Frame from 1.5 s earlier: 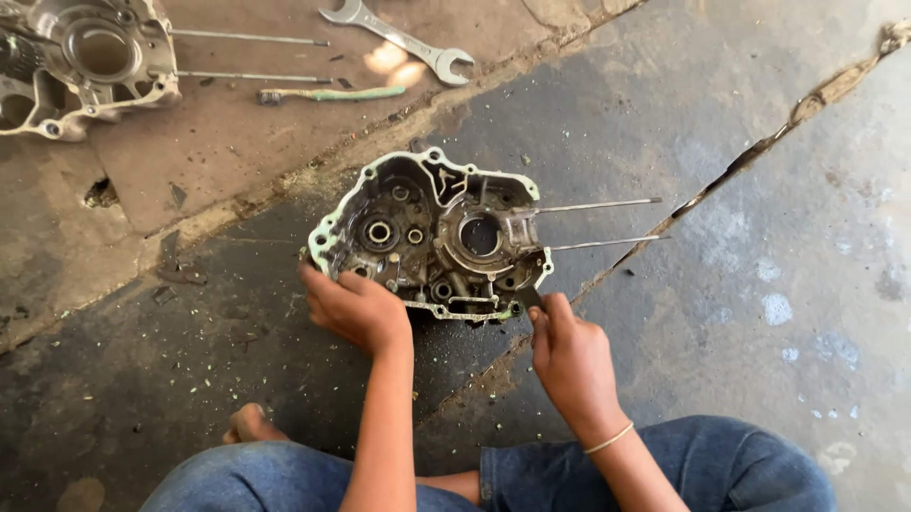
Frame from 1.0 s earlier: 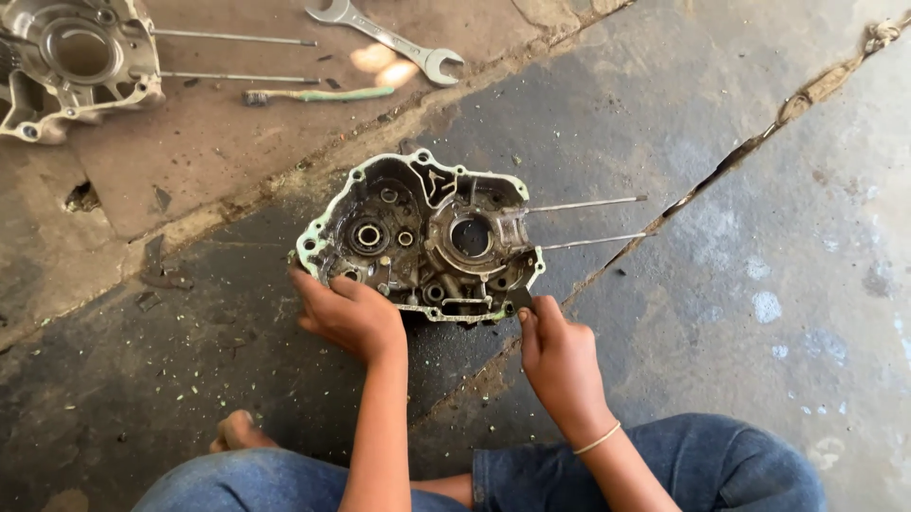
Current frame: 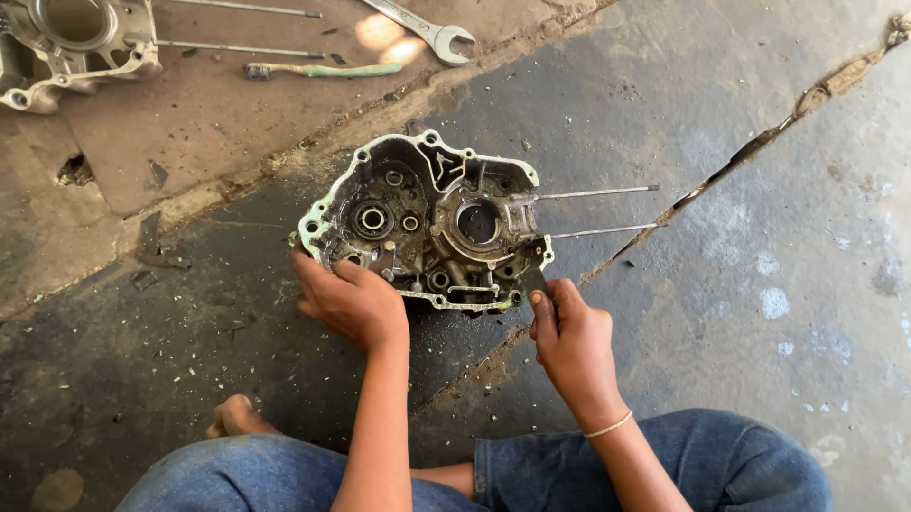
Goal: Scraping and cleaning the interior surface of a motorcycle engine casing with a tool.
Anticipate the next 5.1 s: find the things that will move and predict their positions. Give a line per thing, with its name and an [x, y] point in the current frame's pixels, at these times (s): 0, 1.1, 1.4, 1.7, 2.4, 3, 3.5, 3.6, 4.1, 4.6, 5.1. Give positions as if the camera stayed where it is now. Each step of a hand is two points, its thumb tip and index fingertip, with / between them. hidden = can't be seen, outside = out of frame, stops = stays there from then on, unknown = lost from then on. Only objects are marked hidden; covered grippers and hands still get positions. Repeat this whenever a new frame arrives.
flat dark metal scraper blade: [535, 283] [536, 285] [540, 282] [540, 280] [545, 286] [531, 291] [535, 272] [538, 290] [543, 266] [544, 266] [542, 256]
left hand: [335, 269]/[293, 251] [345, 271]/[297, 251] [348, 272]/[299, 256] [350, 272]/[303, 258] [356, 266]/[310, 257] [324, 234]/[306, 230] [330, 241]/[293, 247] [327, 239]/[293, 246] [328, 245]/[292, 253] [330, 245]/[299, 253] [332, 246]/[300, 249]
right hand: [534, 294]/[538, 297] [535, 300]/[545, 310] [540, 296]/[550, 303] [537, 296]/[548, 301] [547, 303]/[553, 297] [535, 309]/[539, 300] [538, 296]/[543, 291] [542, 310]/[545, 300] [546, 287]/[552, 286] [548, 282]/[553, 275] [543, 275]/[550, 273]

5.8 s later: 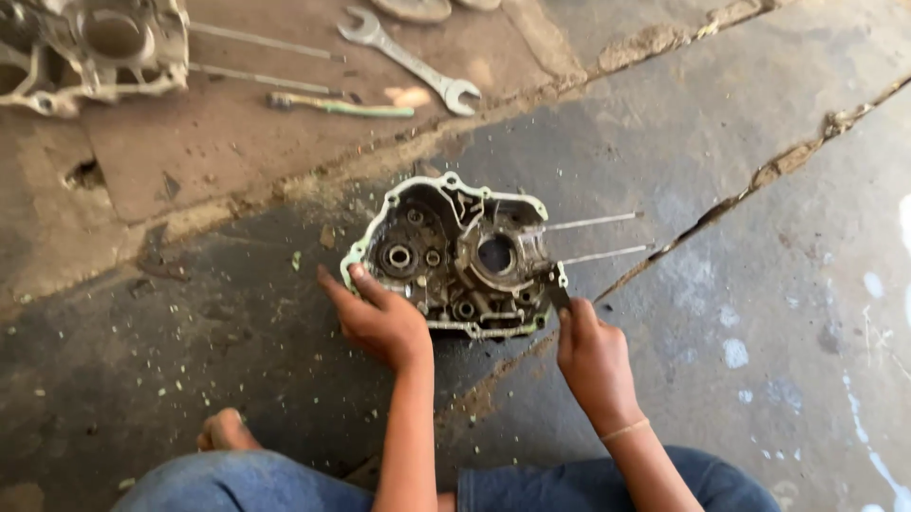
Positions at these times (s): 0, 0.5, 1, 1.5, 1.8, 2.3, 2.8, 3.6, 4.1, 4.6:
flat dark metal scraper blade: [558, 296] [558, 304] [550, 319] [573, 357] [566, 340] [563, 331] [569, 317] [558, 328] stops
right hand: [560, 321]/[561, 317] [559, 318]/[555, 319] [554, 328]/[552, 329] [572, 364]/[573, 329] [571, 359]/[569, 340] [568, 356]/[571, 331] [576, 344]/[583, 325] [569, 353]/[574, 336] stops

